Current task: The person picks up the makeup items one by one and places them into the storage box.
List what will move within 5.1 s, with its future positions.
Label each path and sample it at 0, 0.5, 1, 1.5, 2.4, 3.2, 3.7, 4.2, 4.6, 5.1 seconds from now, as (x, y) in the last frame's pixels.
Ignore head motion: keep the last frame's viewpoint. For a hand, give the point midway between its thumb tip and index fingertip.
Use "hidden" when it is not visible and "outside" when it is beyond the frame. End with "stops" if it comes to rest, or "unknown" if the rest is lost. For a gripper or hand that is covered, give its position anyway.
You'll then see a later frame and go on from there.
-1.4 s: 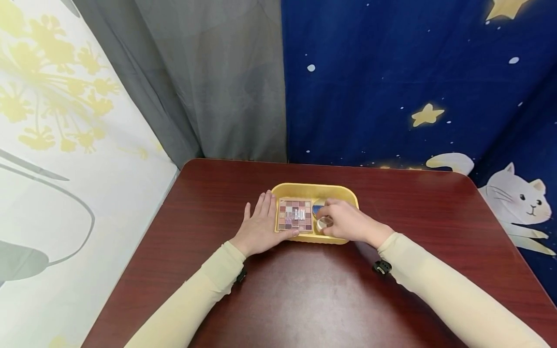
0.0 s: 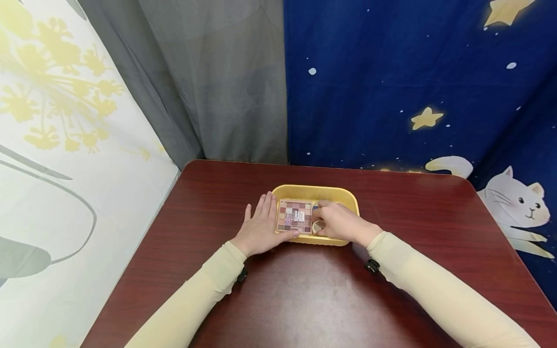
black lipstick tube: hidden hidden hidden hidden (379, 245) (372, 238) (372, 240) (373, 241) (376, 234) (371, 219)
right hand: (310, 230) (311, 231) (310, 230) (310, 221) (348, 213) (363, 236) (365, 242) (367, 243) (370, 235) (362, 220)

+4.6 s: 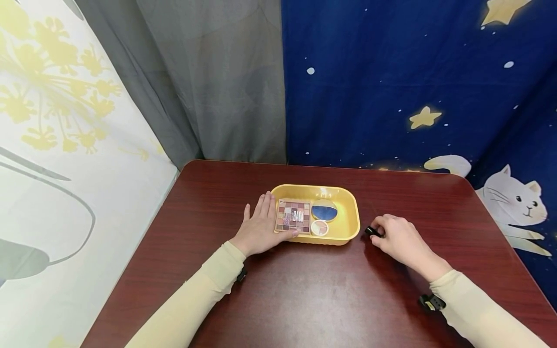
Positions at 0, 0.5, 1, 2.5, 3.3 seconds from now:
black lipstick tube: (374, 233) (369, 218) (353, 218) (338, 231) (339, 230)
right hand: (369, 234) (361, 220) (343, 219) (333, 237) (333, 239)

